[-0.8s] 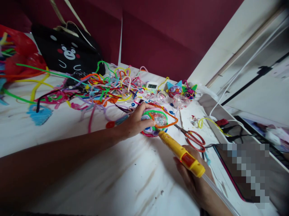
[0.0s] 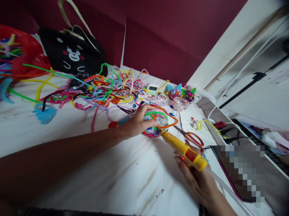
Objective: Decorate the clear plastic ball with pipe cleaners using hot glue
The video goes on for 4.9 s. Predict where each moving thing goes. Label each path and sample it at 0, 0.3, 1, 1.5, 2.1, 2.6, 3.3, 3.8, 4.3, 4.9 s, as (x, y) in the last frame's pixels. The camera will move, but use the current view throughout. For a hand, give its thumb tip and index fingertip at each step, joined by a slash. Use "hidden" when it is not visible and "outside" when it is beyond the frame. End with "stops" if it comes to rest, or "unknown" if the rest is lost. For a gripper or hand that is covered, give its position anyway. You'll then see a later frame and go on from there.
yellow hot glue gun: (186, 152) (183, 153) (185, 154) (188, 164) (168, 159) (172, 164) stops
orange pipe cleaner: (177, 122) (177, 123) (177, 122) (177, 121) (177, 121) (168, 119) (178, 113) (181, 113) (183, 113) (185, 111)
right hand: (180, 161)/(176, 152) (178, 158)/(177, 147) (180, 161)/(178, 151) (182, 169)/(187, 184) (173, 159)/(173, 155) (168, 132)/(163, 128) (166, 129)/(160, 130) (164, 128)/(159, 128) (165, 130)/(161, 129) (169, 129)/(165, 129)

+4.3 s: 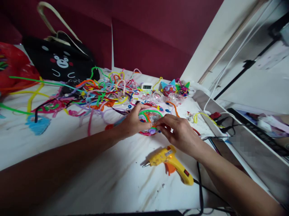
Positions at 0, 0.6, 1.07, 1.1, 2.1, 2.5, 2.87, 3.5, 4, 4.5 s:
yellow hot glue gun: (171, 159) (171, 159) (171, 159) (171, 159) (171, 159) (171, 159) (171, 159) (169, 158) (172, 159) (203, 136)
orange pipe cleaner: (175, 109) (177, 106) (176, 107) (176, 107) (176, 104) (162, 114) (169, 118) stops
right hand: (160, 127)/(155, 127) (163, 125)/(160, 126) (163, 125)/(160, 125) (162, 125)/(159, 125) (162, 123)/(159, 123) (164, 124)/(161, 124) (177, 153)/(174, 153) (181, 176)/(177, 171) (181, 169)/(179, 168) (201, 155)/(203, 142)

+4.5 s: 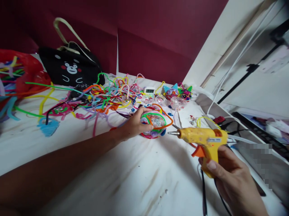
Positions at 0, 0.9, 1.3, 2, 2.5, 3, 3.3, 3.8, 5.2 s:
yellow hot glue gun: (207, 141) (190, 142) (189, 141) (188, 140) (189, 142) (188, 139) stops
orange pipe cleaner: (172, 122) (172, 121) (172, 121) (175, 115) (172, 121) (172, 116) (173, 117) (172, 119) (172, 119)
right hand: (205, 160)/(206, 146) (186, 154)/(188, 141) (184, 154)/(185, 141) (183, 154)/(184, 142) (185, 154)/(186, 144) (182, 152)/(178, 141) (180, 149)/(176, 142) (181, 151)/(177, 143) (179, 151)/(175, 145)

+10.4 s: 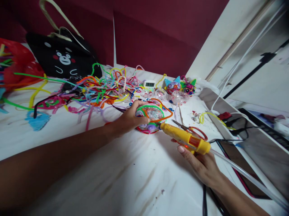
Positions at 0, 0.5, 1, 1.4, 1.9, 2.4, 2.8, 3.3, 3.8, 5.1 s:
yellow hot glue gun: (187, 139) (187, 140) (187, 140) (188, 141) (189, 140) (189, 140) (188, 140) (187, 140) (187, 140) (195, 143)
right hand: (179, 149)/(175, 140) (179, 150)/(176, 140) (180, 150)/(176, 141) (181, 150)/(178, 141) (181, 149)/(178, 140) (181, 149)/(177, 141) (180, 149)/(177, 141) (178, 150)/(175, 140) (179, 150)/(176, 141) (187, 151)/(181, 151)

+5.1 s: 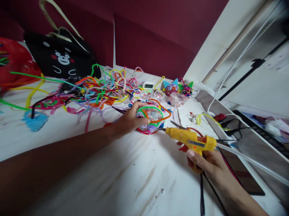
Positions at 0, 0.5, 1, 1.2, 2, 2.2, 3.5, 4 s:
yellow hot glue gun: (193, 143) (173, 157) (168, 160) stops
orange pipe cleaner: (170, 115) (169, 112) (170, 114) (163, 117) (156, 124) (155, 124) (152, 122) (151, 122)
right hand: (185, 151)/(180, 151) (171, 156)/(171, 165) (172, 135)/(168, 131) (167, 125)/(163, 122) (161, 126)/(160, 127) (161, 125)/(159, 126) (158, 126)/(158, 126) (158, 125)/(157, 125)

